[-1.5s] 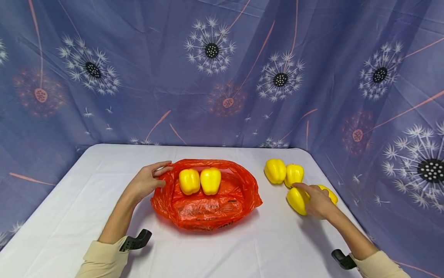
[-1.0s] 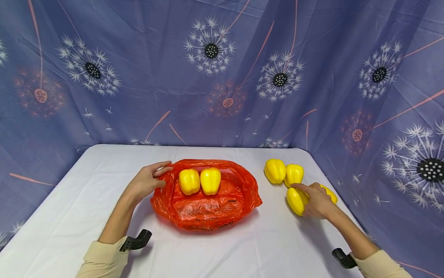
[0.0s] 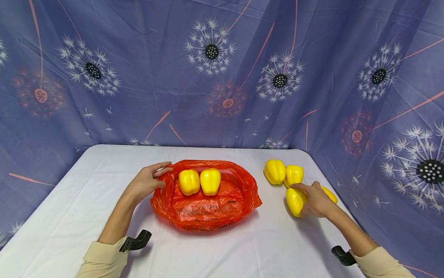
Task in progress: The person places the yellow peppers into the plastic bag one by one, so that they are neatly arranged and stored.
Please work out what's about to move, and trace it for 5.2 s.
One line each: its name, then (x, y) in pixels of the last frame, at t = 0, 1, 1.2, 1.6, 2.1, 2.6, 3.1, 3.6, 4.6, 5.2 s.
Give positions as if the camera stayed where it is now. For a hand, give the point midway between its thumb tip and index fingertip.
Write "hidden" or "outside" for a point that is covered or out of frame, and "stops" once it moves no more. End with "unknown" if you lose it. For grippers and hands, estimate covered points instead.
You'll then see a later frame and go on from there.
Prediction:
yellow bell pepper: (296, 202) (289, 187) (286, 182) (277, 174) (260, 168) (240, 173) (229, 185) (230, 190) stops
right hand: (300, 204) (289, 189) (286, 183) (277, 175) (260, 169) (240, 175) (228, 186) stops

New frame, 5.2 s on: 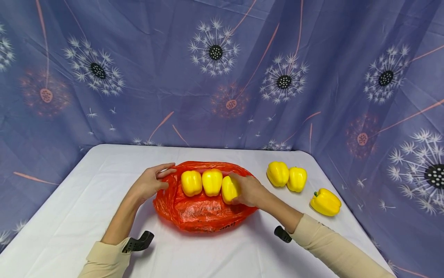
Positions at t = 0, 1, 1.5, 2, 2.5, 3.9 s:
right hand: (229, 189) (231, 185) (231, 185) (230, 185) (230, 185) (256, 173)

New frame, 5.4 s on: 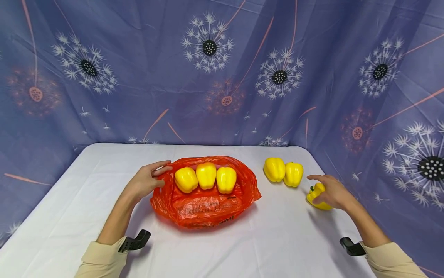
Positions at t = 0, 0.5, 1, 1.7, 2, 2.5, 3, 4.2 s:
yellow bell pepper: (320, 197) (319, 198) (319, 198) (318, 197) (318, 197) (317, 197) (318, 198) (315, 189)
right hand: (313, 191) (320, 198) (323, 196) (320, 195) (321, 197) (322, 198) (320, 197) (317, 187)

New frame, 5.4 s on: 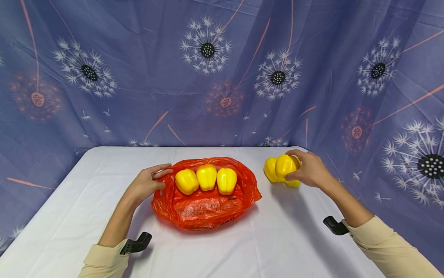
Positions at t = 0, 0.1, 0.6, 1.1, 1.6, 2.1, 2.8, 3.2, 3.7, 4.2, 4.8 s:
yellow bell pepper: (287, 167) (283, 165) (269, 164) (252, 161) (232, 166) (212, 176) (198, 195) (193, 201) (189, 203) (187, 203) (185, 203)
right hand: (287, 167) (284, 166) (269, 164) (251, 162) (230, 167) (211, 177) (196, 196) (191, 201) (186, 203) (183, 203) (180, 205)

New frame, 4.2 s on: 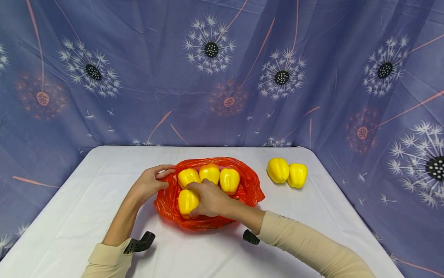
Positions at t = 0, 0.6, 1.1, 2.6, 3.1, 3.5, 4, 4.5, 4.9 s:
right hand: (186, 203) (183, 205) (183, 204) (250, 169) (269, 165) (278, 164) (278, 165) stops

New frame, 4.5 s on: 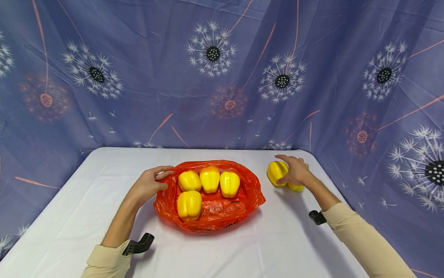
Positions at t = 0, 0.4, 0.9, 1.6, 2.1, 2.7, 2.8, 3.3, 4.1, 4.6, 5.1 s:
yellow bell pepper: (277, 173) (278, 173) (278, 174) (277, 174) (274, 174) (273, 173) (274, 173) (274, 168) (266, 163) (258, 159) (246, 161)
right hand: (277, 170) (278, 171) (279, 172) (277, 173) (274, 173) (275, 173) (276, 172) (277, 169) (269, 164) (259, 160) (247, 161)

